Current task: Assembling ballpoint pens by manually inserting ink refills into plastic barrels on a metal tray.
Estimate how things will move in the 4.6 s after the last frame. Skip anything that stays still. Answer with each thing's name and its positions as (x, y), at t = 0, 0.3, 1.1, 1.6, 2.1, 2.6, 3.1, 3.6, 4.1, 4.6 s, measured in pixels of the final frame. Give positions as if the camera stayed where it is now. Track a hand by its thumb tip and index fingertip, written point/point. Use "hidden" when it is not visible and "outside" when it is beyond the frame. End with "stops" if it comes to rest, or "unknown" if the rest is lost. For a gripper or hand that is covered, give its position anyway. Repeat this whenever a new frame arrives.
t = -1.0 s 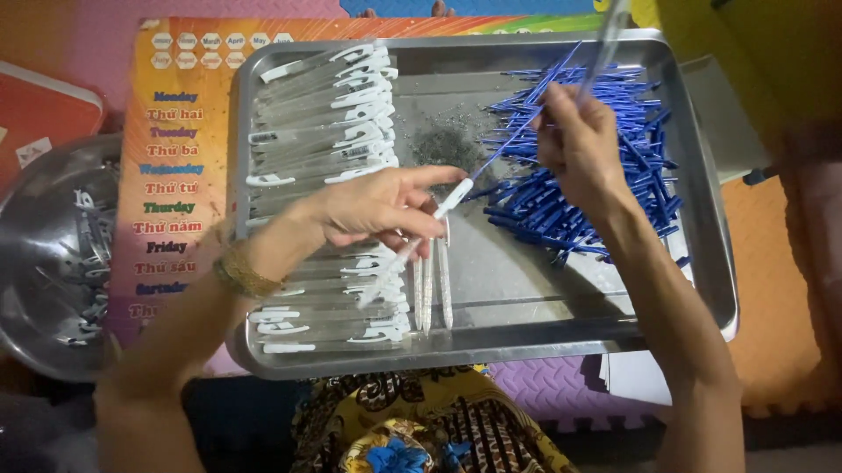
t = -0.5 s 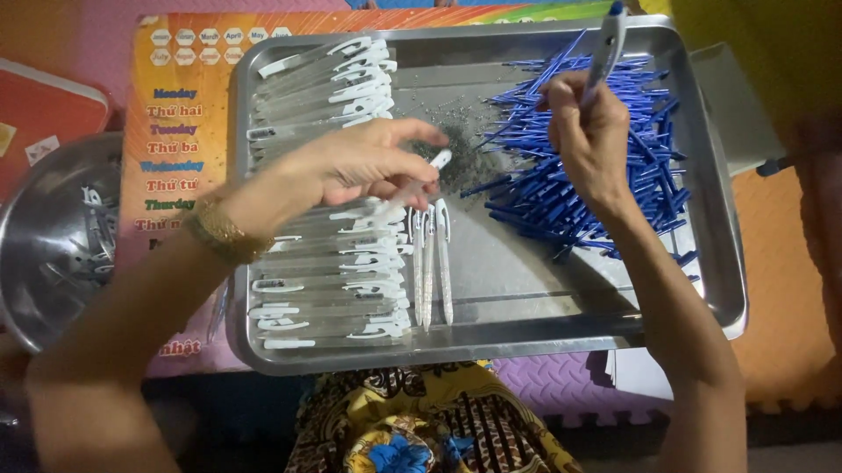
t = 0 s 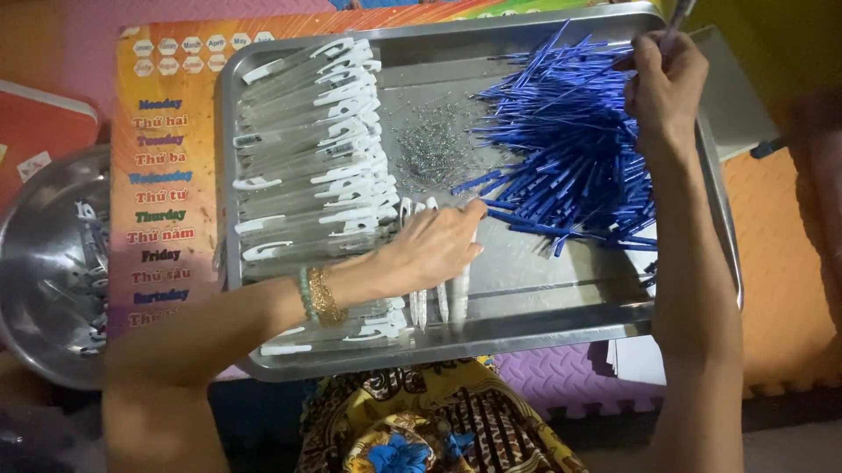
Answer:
clear pen with white clip and blue button: (672, 26) (646, 30) (618, 30) (620, 27) (617, 24) (579, 109) (554, 168) (557, 167) (479, 272) (529, 80)
clear pen barrel with white clip: (462, 263) (444, 272) stops
clear pen barrel with white clip: (212, 315) (212, 315) (212, 315) (212, 315) (183, 248) (319, 180) (414, 187) (418, 189) (420, 181) (438, 230)
left hand: (470, 243)/(471, 223) (446, 233)/(451, 235) (434, 287)/(452, 235) (230, 280)/(217, 245) (203, 259)/(192, 226) (356, 194)/(359, 166) (430, 201)/(438, 169) (439, 204)/(446, 166) (436, 195)/(440, 168) (451, 236)/(472, 181)
right hand: (642, 40)/(636, 42) (630, 56)/(628, 62) (608, 60)/(612, 64) (599, 64)/(594, 71) (599, 67)/(584, 91) (482, 157)/(494, 133) (455, 175)/(471, 160) (460, 174)/(475, 162) (442, 205)/(442, 211) (482, 140)/(479, 160)

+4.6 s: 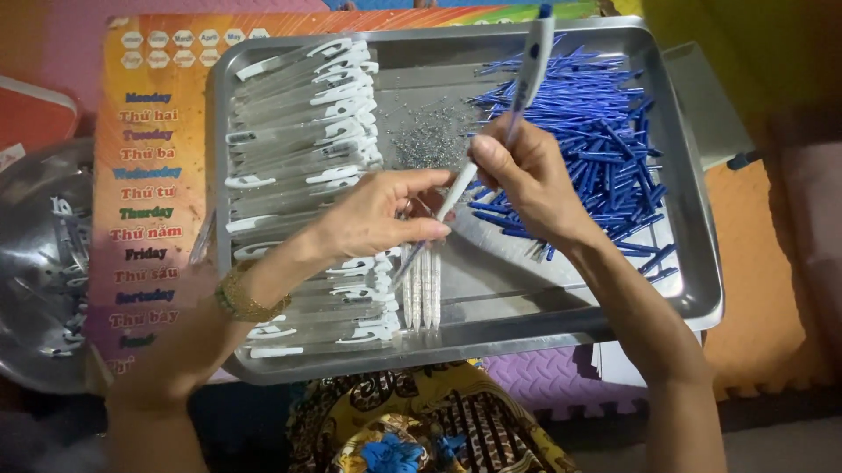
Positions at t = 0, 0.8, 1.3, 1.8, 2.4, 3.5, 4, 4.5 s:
clear pen with white clip and blue button: (526, 81) (576, 77) (616, 43) (649, 34) (605, 45) (547, 74) (546, 73) (534, 82)
clear pen barrel with white clip: (434, 226) (421, 244) (394, 143) (448, 167) (441, 268) (455, 276) (455, 261) (455, 261)
blue ink refill: (443, 213) (505, 138) hidden hidden hidden hidden hidden hidden
left hand: (445, 234)/(466, 180) (440, 244)/(467, 170) (381, 138)/(377, 147) (429, 170)/(460, 137) (459, 227)/(436, 212) (443, 278)/(452, 234) (221, 222)/(188, 180) (206, 214)/(199, 209)
right hand: (479, 139)/(475, 159) (542, 126)/(527, 127) (565, 72)/(552, 84) (602, 60)/(587, 67) (596, 65)/(598, 83) (537, 102)/(540, 111) (531, 109)/(531, 119) (522, 117)/(518, 129)

